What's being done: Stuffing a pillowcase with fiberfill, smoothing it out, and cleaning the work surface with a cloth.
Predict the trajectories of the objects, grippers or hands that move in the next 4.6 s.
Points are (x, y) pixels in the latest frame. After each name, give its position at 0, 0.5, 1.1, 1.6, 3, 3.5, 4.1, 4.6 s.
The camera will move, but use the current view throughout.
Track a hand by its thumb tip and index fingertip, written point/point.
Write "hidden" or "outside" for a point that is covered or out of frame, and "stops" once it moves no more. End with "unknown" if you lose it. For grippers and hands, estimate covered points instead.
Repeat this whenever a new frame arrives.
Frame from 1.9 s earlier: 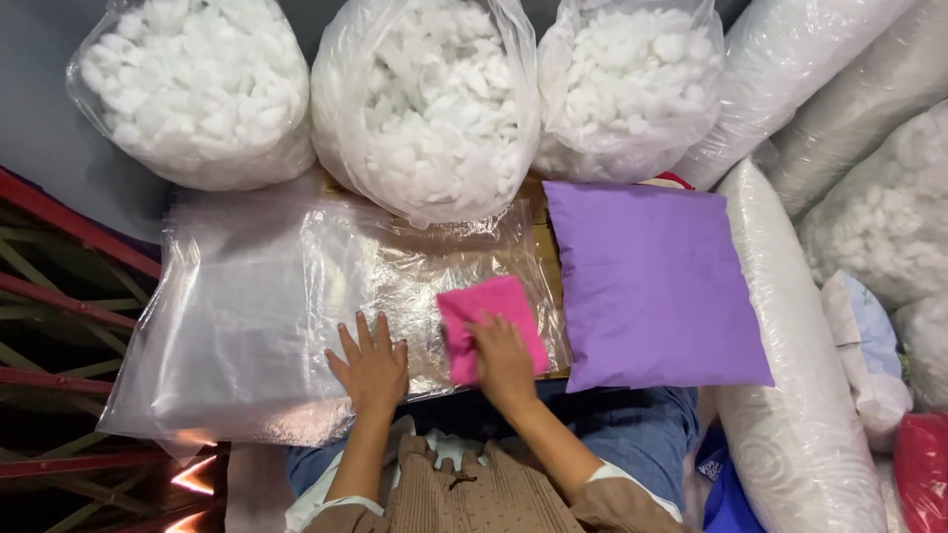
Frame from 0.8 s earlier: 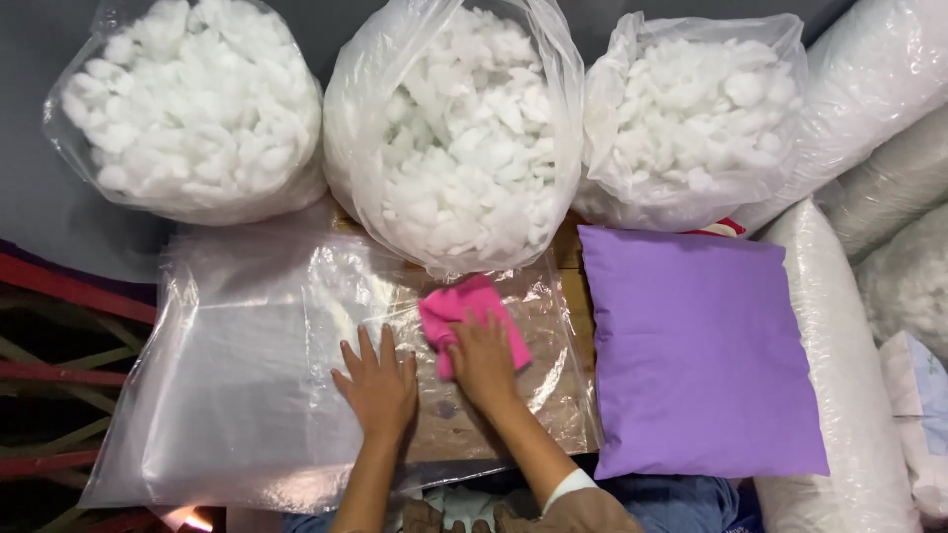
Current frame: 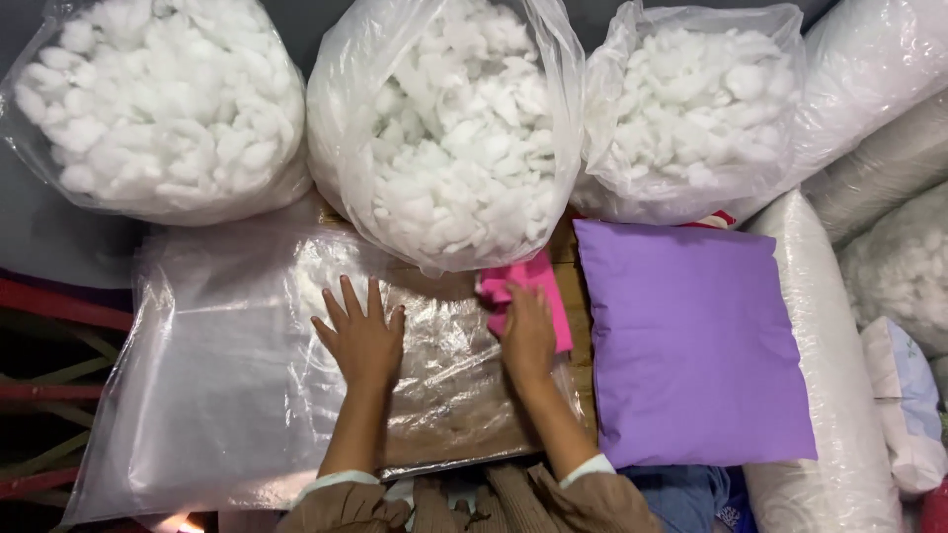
pink cloth: (526, 299) (501, 377) (501, 420) (515, 384) (530, 331) (546, 380) (487, 401) (465, 355)
clear plastic bag: (437, 355) (428, 354) (437, 361) (453, 367) (438, 366) (426, 365) (435, 369) (431, 372)
left hand: (402, 307)/(373, 281) (418, 387)/(388, 356) (450, 401)/(428, 363) (462, 433)/(441, 391) (410, 308)/(388, 280) (433, 397)/(398, 365) (435, 397)/(405, 362) (404, 353)/(375, 321)
right hand: (512, 309)/(507, 284) (492, 391)/(483, 370) (505, 439)/(487, 414) (507, 399)/(506, 387) (511, 341)/(519, 329) (528, 390)/(538, 376) (459, 424)/(466, 406) (438, 372)/(450, 358)

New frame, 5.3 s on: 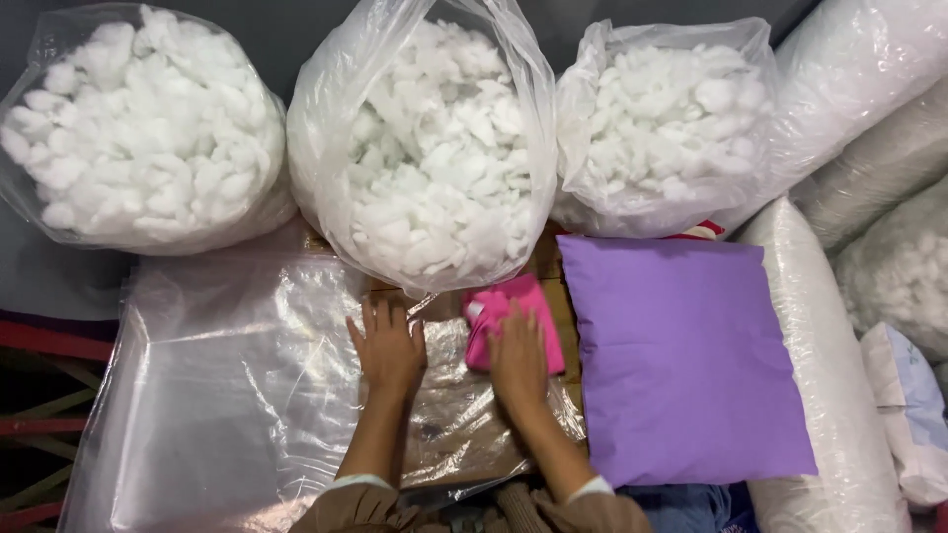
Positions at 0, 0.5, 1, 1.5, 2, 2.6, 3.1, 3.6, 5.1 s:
pink cloth: (512, 324) (520, 445) (648, 472) (558, 377) (499, 282) (408, 394) (504, 337) (485, 342) (498, 356)
clear plastic bag: (422, 392) (446, 437) (538, 466) (473, 397) (429, 354) (399, 429) (398, 393) (409, 405) (403, 384)
left hand: (421, 326)/(403, 307) (480, 373)/(467, 382) (377, 407)/(422, 374) (357, 344)/(372, 352) (331, 436)/(323, 423) (330, 444)/(333, 420) (376, 393)/(358, 366) (381, 401)/(360, 366) (370, 415)/(341, 388)
right hand: (491, 335)/(502, 322) (532, 455)/(538, 426) (648, 519)/(701, 497) (580, 354)/(574, 344) (484, 267)/(476, 239) (405, 394)/(411, 373) (506, 346)/(504, 313) (492, 356)/(500, 330) (479, 384)/(469, 347)

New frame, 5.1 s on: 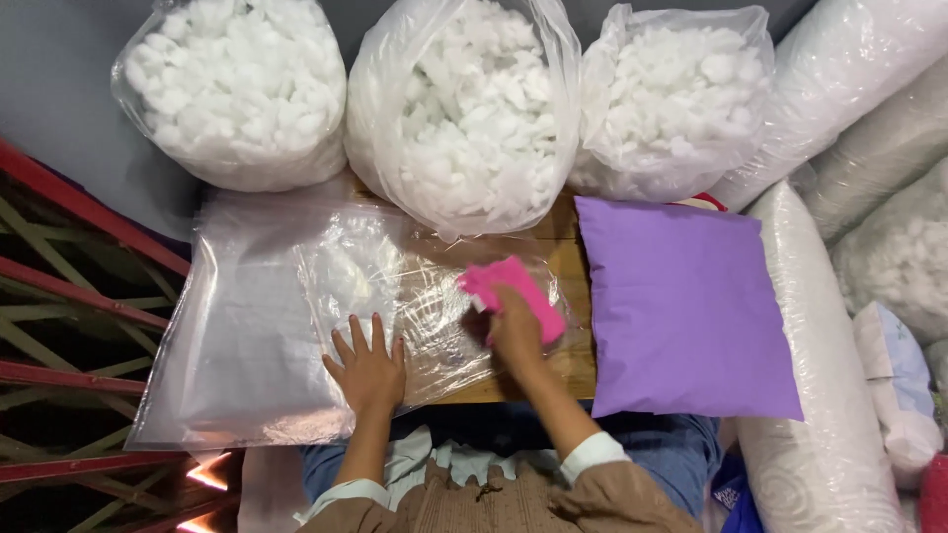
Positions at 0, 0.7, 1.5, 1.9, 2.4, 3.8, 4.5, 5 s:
pink cloth: (512, 298) (538, 368) (479, 384) (490, 332) (458, 324) (514, 282) (496, 272) (522, 333)
clear plastic bag: (430, 318) (446, 328) (433, 361) (435, 351) (435, 349) (455, 332) (457, 343) (450, 356)
left hand: (400, 340)/(376, 319) (436, 366)/(413, 339) (448, 419)/(419, 374) (426, 356)/(398, 331) (414, 343)/(393, 318) (406, 310)/(376, 285) (435, 292)/(415, 272) (449, 354)/(424, 324)
right hand: (495, 321)/(488, 288) (524, 387)/(511, 368) (475, 418)/(455, 393) (477, 372)/(468, 338) (466, 353)/(456, 321) (523, 310)/(523, 280) (489, 294)/(485, 265) (525, 358)/(520, 316)

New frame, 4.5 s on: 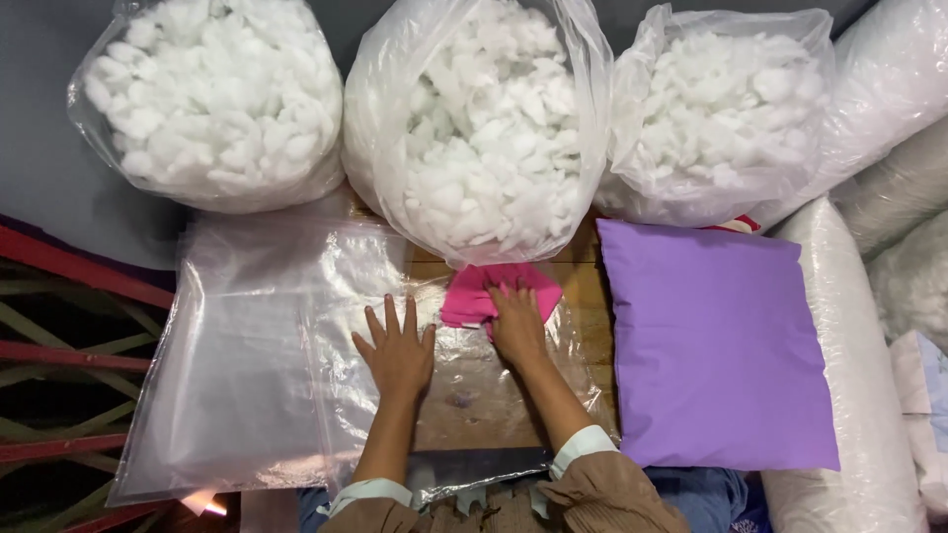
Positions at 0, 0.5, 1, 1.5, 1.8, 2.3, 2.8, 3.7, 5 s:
pink cloth: (499, 296) (528, 370) (545, 398) (546, 388) (529, 328) (527, 345) (618, 338) (620, 447) (461, 317)
clear plastic bag: (456, 382) (449, 396) (448, 390) (451, 381) (454, 379) (467, 378) (460, 322) (436, 352) (441, 382)
left hand: (432, 326)/(410, 300) (447, 396)/(420, 360) (445, 419)/(412, 385) (444, 413)/(417, 390) (435, 305)/(422, 283) (463, 329)/(459, 333) (283, 321)/(287, 330) (394, 484)/(386, 459) (414, 328)/(406, 298)
right hand: (492, 320)/(487, 288) (530, 398)/(526, 352) (549, 434)/(550, 386) (564, 419)/(557, 372) (506, 391)/(510, 342) (527, 337)/(512, 283) (598, 329)/(629, 303) (657, 451)/(691, 343) (448, 343)/(435, 316)

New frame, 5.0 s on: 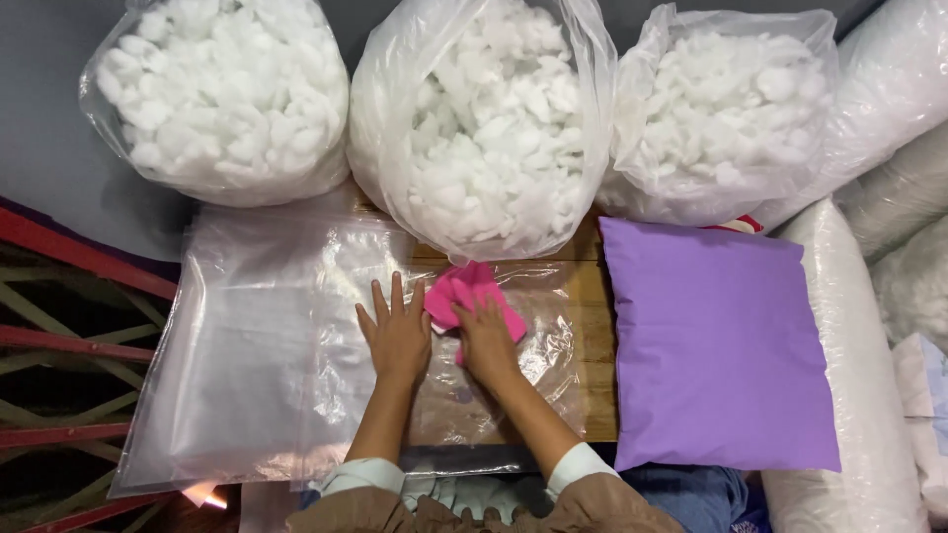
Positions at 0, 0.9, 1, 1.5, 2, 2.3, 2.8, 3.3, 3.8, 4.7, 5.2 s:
pink cloth: (472, 305) (503, 350) (547, 344) (556, 385) (531, 364) (520, 354) (551, 382) (534, 300) (542, 336) (513, 416) (528, 369)
clear plastic bag: (452, 367) (437, 373) (432, 371) (428, 384) (425, 367) (441, 356) (409, 367) (429, 349) (435, 355) (445, 373) (436, 373)
left hand: (427, 313)/(420, 285) (422, 341)/(396, 314) (424, 340)/(396, 315) (415, 395)/(387, 365) (339, 373)/(310, 355) (331, 341)/(299, 337) (279, 414)/(273, 399) (330, 341)/(281, 317) (424, 401)/(391, 373) (429, 409)/(398, 374) (409, 372)/(380, 343)
right hand: (459, 330)/(447, 303) (491, 378)/(483, 347) (530, 366)/(533, 335) (540, 410)/(543, 378) (549, 401)/(540, 372) (529, 374)/(540, 351) (569, 408)/(579, 400) (544, 314)/(564, 300) (537, 355)/(537, 336) (461, 436)/(474, 390) (516, 374)/(511, 344)

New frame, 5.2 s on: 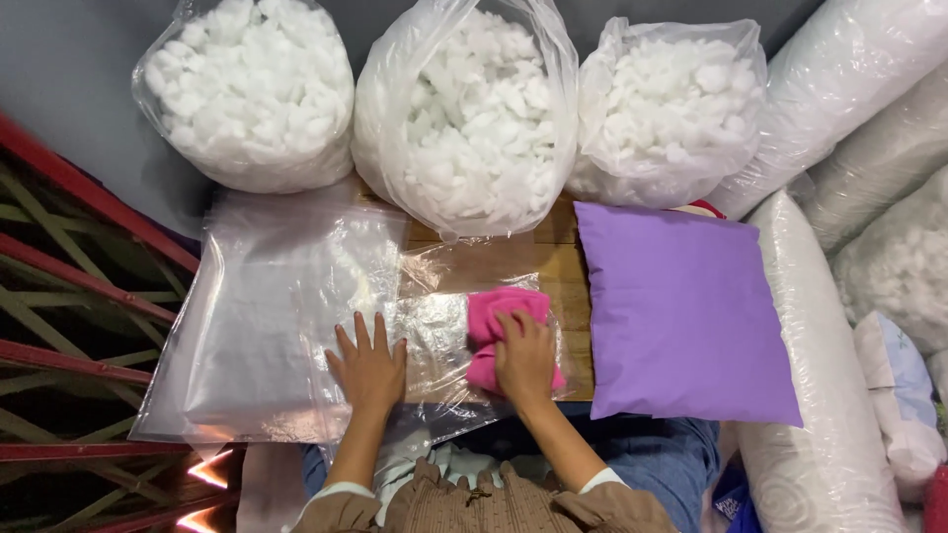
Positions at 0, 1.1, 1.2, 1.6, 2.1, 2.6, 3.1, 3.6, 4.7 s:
pink cloth: (511, 336) (518, 311) (518, 312) (532, 335) (446, 292) (512, 278) (483, 313) (519, 376) (587, 350)
clear plastic bag: (430, 343) (440, 344) (429, 343) (410, 345) (433, 350) (420, 343) (423, 358) (434, 353) (507, 371)
left hand: (405, 341)/(379, 317) (339, 344)/(322, 323) (327, 356)/(321, 334) (300, 361)/(299, 332) (384, 311)/(365, 293) (406, 302)/(385, 283) (448, 342)/(425, 309) (454, 360)/(431, 331) (491, 268)/(484, 266)
right hand: (500, 342)/(496, 314) (520, 329)/(523, 310) (525, 332)/(523, 312) (550, 338)/(556, 313) (454, 319)/(452, 298) (508, 284)/(507, 273) (489, 347)/(496, 331) (525, 405)/(517, 375) (614, 383)/(618, 370)

